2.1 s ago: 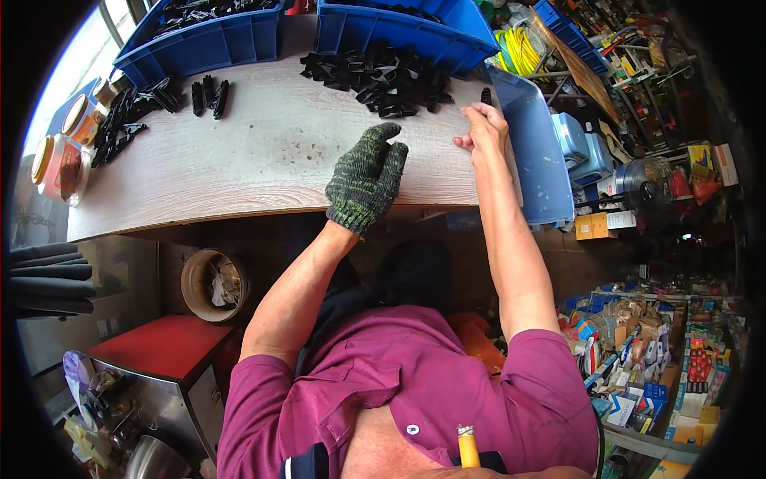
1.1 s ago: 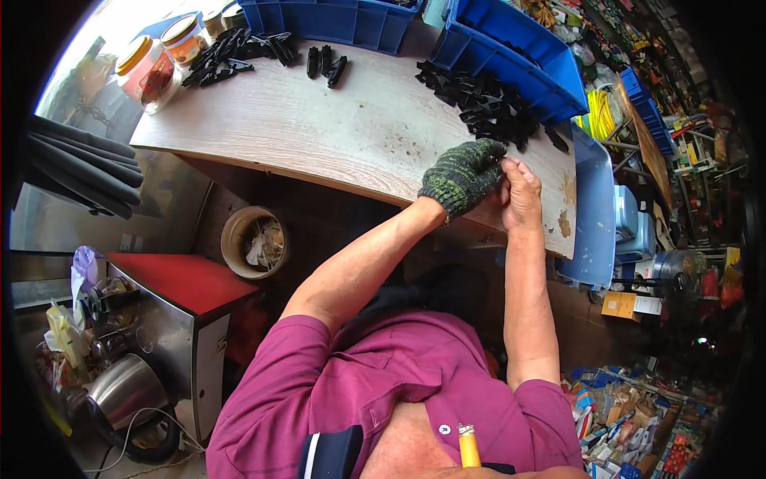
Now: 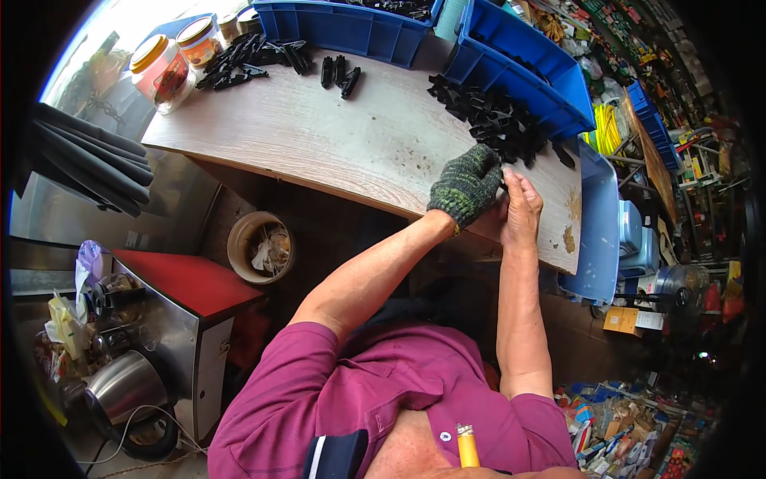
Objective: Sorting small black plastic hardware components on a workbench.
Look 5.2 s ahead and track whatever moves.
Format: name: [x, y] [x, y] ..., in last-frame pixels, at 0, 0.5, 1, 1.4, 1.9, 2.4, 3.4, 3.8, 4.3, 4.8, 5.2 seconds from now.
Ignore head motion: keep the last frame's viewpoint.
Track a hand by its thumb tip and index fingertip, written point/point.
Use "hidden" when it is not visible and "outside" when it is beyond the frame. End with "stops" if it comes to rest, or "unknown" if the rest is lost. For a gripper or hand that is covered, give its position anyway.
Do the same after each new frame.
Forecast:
long black plastic clip body: [351, 83] [351, 83] [354, 81] [381, 96] [500, 191] [503, 190] [509, 187] [514, 188] hidden hidden hidden
small black plastic cap: [502, 177] [499, 178] [508, 181] [507, 182] [510, 183] [511, 185] [512, 188] [517, 188] hidden hidden hidden
left hand: [500, 171]/[494, 167] [465, 139]/[448, 117] [390, 105]/[369, 92] [374, 98]/[367, 95] [482, 188]/[483, 176] [502, 184]/[503, 167] [497, 184]/[500, 177] [498, 183]/[500, 171] [503, 192]/[504, 183] [502, 197]/[505, 187] [502, 199]/[506, 188]
right hand: [507, 171]/[502, 173] [506, 170]/[498, 180] [521, 172]/[505, 184] [521, 173]/[504, 185] [526, 177]/[506, 185] [524, 182]/[513, 197] [527, 185]/[515, 200] [532, 184]/[519, 200] [598, 199]/[590, 202] [563, 161]/[575, 162] [556, 160]/[564, 162]

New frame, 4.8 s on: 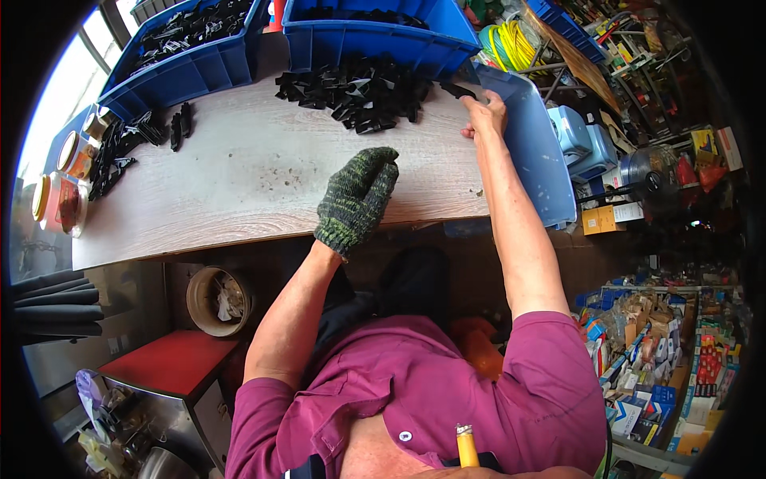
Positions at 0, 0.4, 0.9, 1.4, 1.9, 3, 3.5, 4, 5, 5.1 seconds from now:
assembled black plastic clip: [457, 91] [454, 92] [473, 87] [476, 85] hidden hidden hidden hidden hidden hidden
cigarette with yellow filter: [467, 447] [467, 447] [467, 447] [467, 447] [467, 447] [467, 447] [416, 428] hidden hidden hidden
left hand: [391, 171]/[393, 157] [393, 172]/[394, 157] [397, 174]/[399, 160] [398, 178]/[400, 161] [407, 178]/[404, 162] [354, 306]/[351, 268] outside [319, 402]/[279, 360] [223, 309]/[220, 304] [224, 316]/[220, 313]
right hand: [462, 96]/[478, 92] [455, 98]/[467, 96] [472, 105]/[475, 109] [464, 88]/[472, 105] [474, 86]/[480, 104] [468, 137]/[467, 144] [472, 138]/[470, 149] [478, 137]/[477, 149] stops

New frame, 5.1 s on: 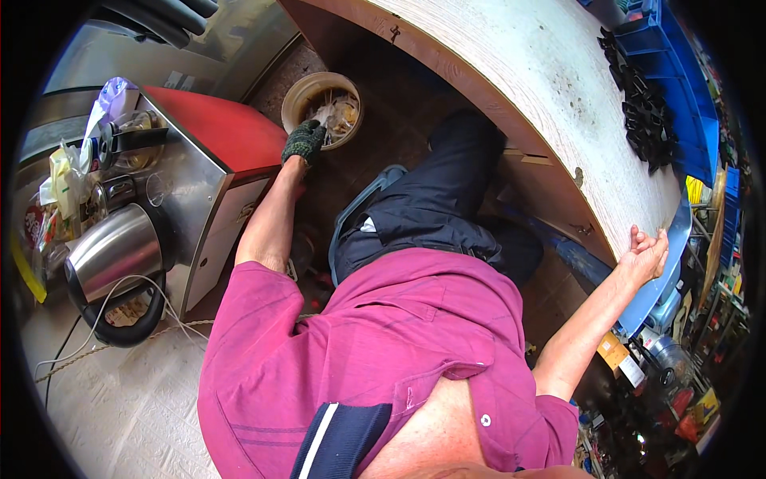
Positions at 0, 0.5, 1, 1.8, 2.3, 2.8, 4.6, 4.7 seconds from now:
long black plastic clip body: outside outside outside outside [598, 103] [606, 108] [625, 181] [625, 181]
small black plastic cap: hidden hidden hidden hidden hidden [636, 158] [633, 183] [632, 182]
left hand: [326, 125]/[321, 119] [442, 194]/[446, 160] [493, 133]/[516, 116] outside [584, 98]/[598, 93] [598, 102]/[613, 93] [614, 168]/[618, 161] [615, 168]/[618, 160]
right hand: [661, 231]/[655, 235] [661, 232]/[657, 236] [659, 235]/[653, 236] [656, 222]/[651, 221] [640, 166]/[642, 165] [637, 163]/[636, 163] [648, 190]/[629, 181] [647, 189]/[629, 182]

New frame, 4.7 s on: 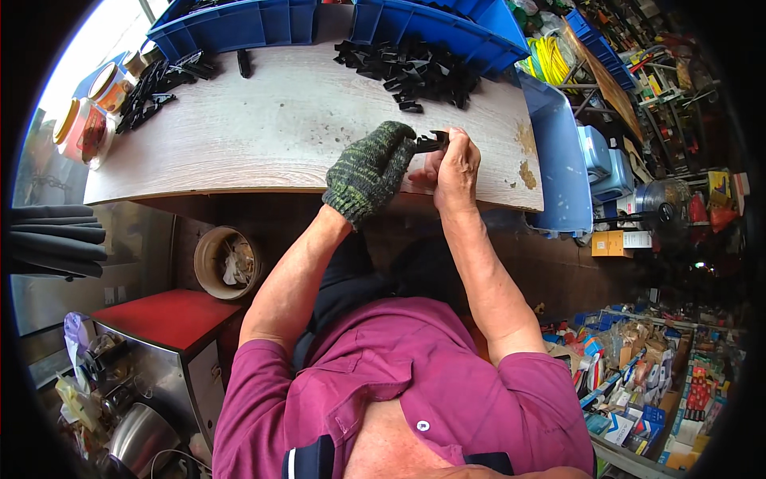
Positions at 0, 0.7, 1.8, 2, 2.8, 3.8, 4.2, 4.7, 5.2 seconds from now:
long black plastic clip body: [426, 145] [436, 147] [442, 150] [444, 151] hidden hidden hidden hidden hidden
long black plastic clip body: [244, 63] [244, 63] [244, 63] [244, 63] [324, 91] [321, 100] [321, 100] [332, 98] [425, 141]
left hand: [408, 146]/[409, 136] [425, 143]/[425, 128] [438, 142]/[434, 126] [425, 143]/[422, 124] [309, 98]/[323, 83] [415, 135]/[420, 116] [406, 122]/[401, 109] [336, 100]/[326, 91] [409, 144]/[410, 134]
right hand: [456, 127]/[438, 138] [457, 133]/[447, 150] [459, 133]/[454, 153] [460, 133]/[456, 154] [487, 107]/[493, 113] [430, 123]/[423, 140] [417, 121]/[410, 131] [435, 118]/[428, 138] [449, 121]/[432, 136]

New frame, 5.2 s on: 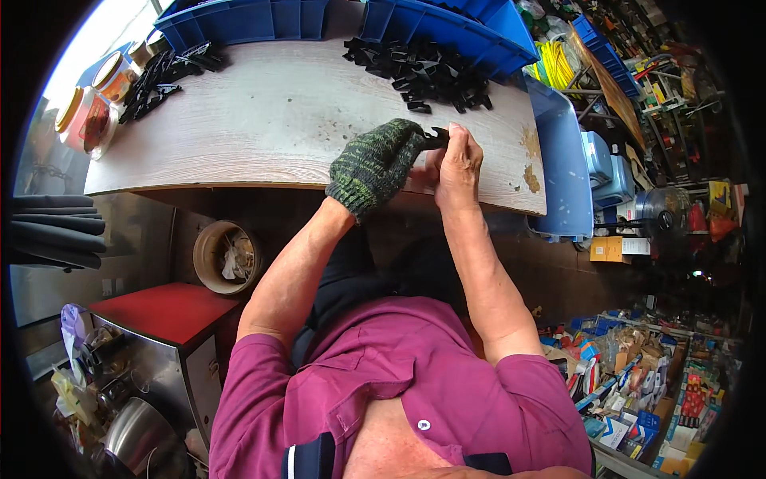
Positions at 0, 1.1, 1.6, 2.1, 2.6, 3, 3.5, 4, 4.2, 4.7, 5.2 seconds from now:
long black plastic clip body: [431, 141] [429, 143] [458, 136] hidden hidden hidden hidden hidden hidden hidden hidden
small black plastic cap: [440, 133] [442, 138] [469, 134] hidden hidden hidden hidden hidden hidden hidden hidden
long black plastic clip body: hidden hidden [279, 91] [338, 104] [339, 111] [340, 117] [336, 115] [335, 115] [336, 115] [323, 116] [334, 116]
small black plastic cap: hidden hidden hidden hidden hidden hidden hidden [450, 105] [466, 106] [409, 127] [414, 137]
left hand: [415, 143]/[416, 134] [185, 98]/[181, 82] [280, 125]/[297, 110] [325, 145]/[356, 125] [320, 137]/[352, 112] [322, 122]/[336, 101] [328, 117]/[322, 112] [330, 118]/[324, 109] [334, 110]/[325, 89] [397, 150]/[399, 128] [324, 120]/[317, 102]
right hand: [456, 122]/[438, 136] [453, 125]/[441, 138] [484, 121]/[478, 143] [502, 114]/[503, 121] [449, 99]/[462, 102] [455, 106]/[465, 111] [450, 110]/[461, 116] [445, 109]/[458, 114] [459, 105]/[464, 114] [405, 126]/[406, 138] [423, 121]/[418, 144]

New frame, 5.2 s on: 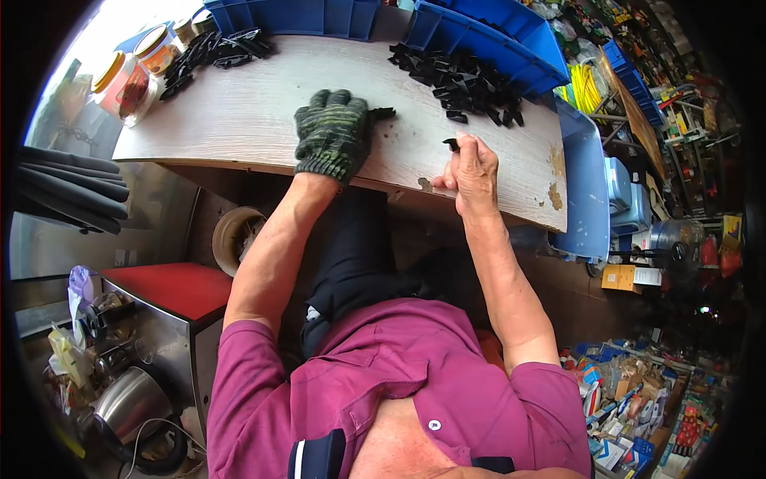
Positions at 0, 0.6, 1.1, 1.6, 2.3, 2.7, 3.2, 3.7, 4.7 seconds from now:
long black plastic clip body: [377, 115] [450, 159] [453, 156] [455, 154] [556, 154] hidden hidden hidden hidden
small black plastic cap: [451, 144] [464, 145] [465, 148] [467, 150] [560, 160] hidden hidden hidden hidden
long black plastic clip body: hidden hidden hidden hidden hidden [381, 102] [377, 104] [373, 104] [398, 118]
small black plastic cap: hidden hidden hidden hidden hidden hidden [501, 114] [479, 116] [454, 139]
left hand: [367, 117]/[361, 99] [435, 155]/[435, 144] [454, 147]/[452, 126] [291, 70]/[290, 51] [303, 106]/[333, 90] [355, 130]/[389, 115] [362, 113]/[374, 96] [401, 132]/[395, 108] [385, 130]/[383, 117]
right hand: [461, 130]/[453, 150] [483, 135]/[462, 145] [476, 140]/[466, 154] [483, 140]/[472, 158] [569, 152]/[559, 160] [498, 114]/[506, 116] [490, 111]/[501, 112] [481, 114]/[482, 125] [466, 128]/[459, 148]

